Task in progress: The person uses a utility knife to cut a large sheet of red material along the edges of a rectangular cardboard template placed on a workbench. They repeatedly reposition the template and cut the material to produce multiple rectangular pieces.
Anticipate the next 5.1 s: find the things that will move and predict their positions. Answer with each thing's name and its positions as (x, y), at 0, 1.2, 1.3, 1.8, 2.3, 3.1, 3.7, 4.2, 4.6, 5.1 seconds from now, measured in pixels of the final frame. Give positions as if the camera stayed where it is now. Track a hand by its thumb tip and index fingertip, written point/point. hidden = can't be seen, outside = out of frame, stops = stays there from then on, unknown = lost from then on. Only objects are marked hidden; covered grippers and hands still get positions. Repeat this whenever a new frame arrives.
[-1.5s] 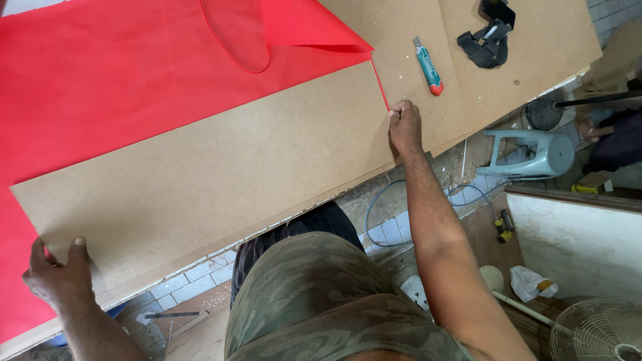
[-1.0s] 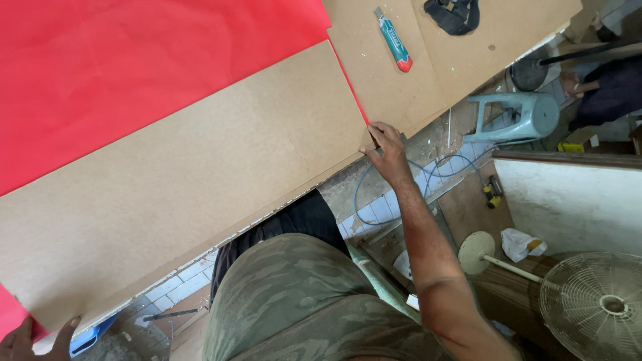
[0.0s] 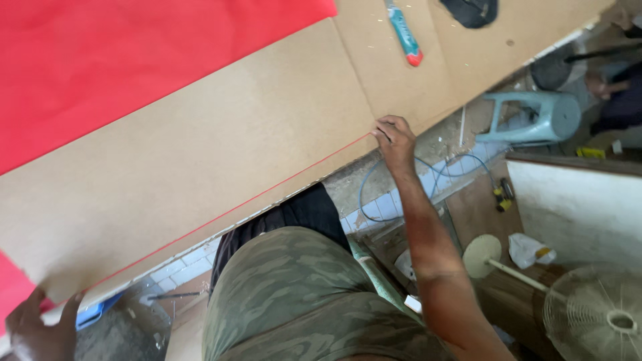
rectangular cardboard template: (189, 150) (194, 156) (189, 160) (183, 166) (190, 165) (178, 173) stops
teal and red utility knife: (404, 35) (404, 35) (404, 35) (404, 35) (404, 35) (392, 23) (1, 170) outside outside (120, 112)
left hand: (81, 291)/(45, 290) (75, 301)/(36, 297) (78, 301)/(40, 301) (81, 290)/(47, 288) (88, 283)/(55, 285) (108, 205)/(31, 220) (87, 208)/(27, 206) (68, 237)/(39, 215) (74, 230)/(41, 215) (93, 210)/(35, 204)
right hand: (374, 131)/(377, 123) (373, 132)/(373, 124) (374, 132)/(375, 124) (375, 132)/(377, 123) (376, 130)/(378, 123) (387, 9)/(380, 4) (2, 177)/outside outside outside (116, 120)/(93, 120)

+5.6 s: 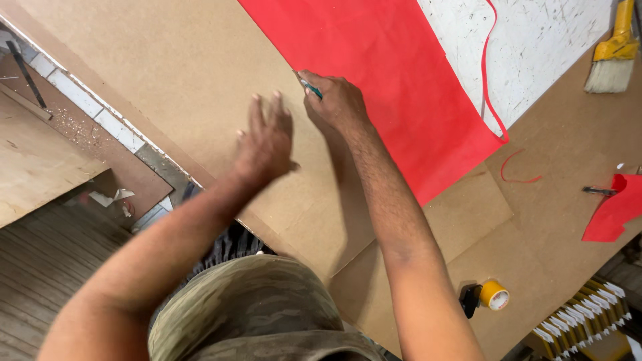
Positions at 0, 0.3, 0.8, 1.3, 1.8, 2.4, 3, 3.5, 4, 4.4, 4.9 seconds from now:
teal and red utility knife: (313, 90) (317, 98) (398, 204) (421, 234) (392, 284) (240, 306) (105, 257) outside outside outside outside
left hand: (288, 158)/(280, 106) (304, 180)/(309, 140) (313, 203)/(313, 142) (316, 206)/(317, 143) (304, 203)/(313, 149) (172, 38)/(212, 36) outside outside/(209, 11) outside/(205, 6) outside/(201, 4) outside/(202, 9)
right hand: (308, 92)/(301, 71) (315, 101)/(307, 81) (396, 206)/(391, 188) (420, 235)/(417, 219) (384, 284)/(395, 283) (248, 300)/(260, 303) (102, 250)/(129, 249) outside outside outside outside

